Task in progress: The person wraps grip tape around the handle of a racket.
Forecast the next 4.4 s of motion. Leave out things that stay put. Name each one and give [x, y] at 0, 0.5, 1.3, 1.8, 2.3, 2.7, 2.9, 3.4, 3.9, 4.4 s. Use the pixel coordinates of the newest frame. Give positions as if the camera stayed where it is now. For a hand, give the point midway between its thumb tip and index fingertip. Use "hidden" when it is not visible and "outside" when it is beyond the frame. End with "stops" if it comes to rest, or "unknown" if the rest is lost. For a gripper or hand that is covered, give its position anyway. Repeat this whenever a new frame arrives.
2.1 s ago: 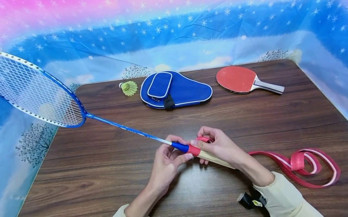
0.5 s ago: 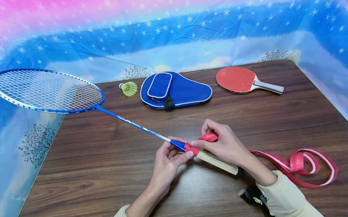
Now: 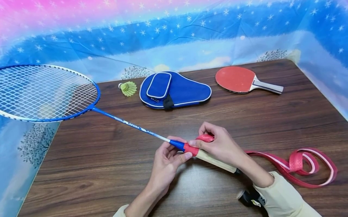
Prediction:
blue and white badminton racket: [104, 113] [108, 114] [114, 112] [114, 116] [110, 114] [111, 117] [107, 120] [106, 125] [105, 124] [106, 119]
red grip tape: [294, 163] [293, 163] [290, 163] [290, 163] [289, 163] [290, 163] [290, 164] [288, 163] [287, 163] [285, 163]
right hand: [192, 139] [189, 141] [191, 140] [188, 142] [188, 140] [187, 143] stops

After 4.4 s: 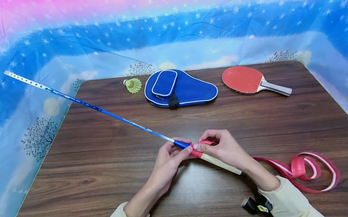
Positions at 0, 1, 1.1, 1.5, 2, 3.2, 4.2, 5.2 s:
blue and white badminton racket: [111, 115] [116, 106] [117, 104] [111, 116] [114, 112] [103, 112] [102, 109] [111, 110]
red grip tape: [297, 167] [298, 166] [299, 167] [295, 167] [287, 165] [283, 165] [281, 166] [275, 164]
right hand: [193, 145] [194, 141] [194, 141] [195, 143] [200, 139] [196, 137] [193, 139] [199, 138]

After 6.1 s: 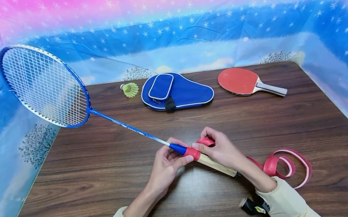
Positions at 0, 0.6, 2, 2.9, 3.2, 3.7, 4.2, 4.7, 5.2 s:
blue and white badminton racket: [102, 116] [104, 114] [102, 118] [101, 119] [98, 116] [95, 121] [100, 119] [101, 119] [99, 124]
red grip tape: [270, 166] [271, 165] [271, 164] [271, 164] [271, 163] [268, 160] [268, 159] [267, 159] [264, 158]
right hand: [193, 142] [192, 145] [191, 143] [190, 146] [192, 150] [196, 147] [194, 146] [192, 149] [191, 150]

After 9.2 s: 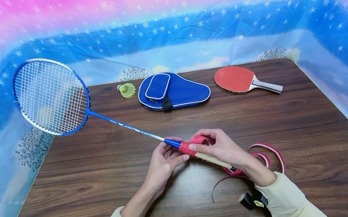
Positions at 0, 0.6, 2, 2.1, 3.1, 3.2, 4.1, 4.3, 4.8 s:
blue and white badminton racket: [101, 117] [95, 122] [96, 120] [96, 118] [105, 111] [104, 110] [100, 111] stops
red grip tape: [258, 156] [258, 156] [241, 169] [242, 170] [238, 176] stops
left hand: [181, 146] [184, 147] [185, 148] [185, 149] [188, 153] [188, 153] [186, 152] stops
right hand: [186, 142] [186, 143] [192, 142] [191, 144] [190, 152] [190, 153] [195, 149] [194, 148] [190, 151]

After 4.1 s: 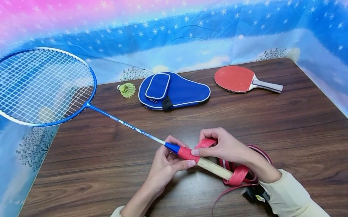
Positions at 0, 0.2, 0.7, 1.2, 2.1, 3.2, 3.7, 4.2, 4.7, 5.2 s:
blue and white badminton racket: [100, 112] [101, 112] [100, 112] [104, 114] [92, 125] [100, 117] [98, 121] [94, 121] [96, 117] [97, 115]
right hand: [195, 149] [194, 148] [190, 151] [191, 153] [197, 144] [190, 150] [193, 156] [194, 151] stops

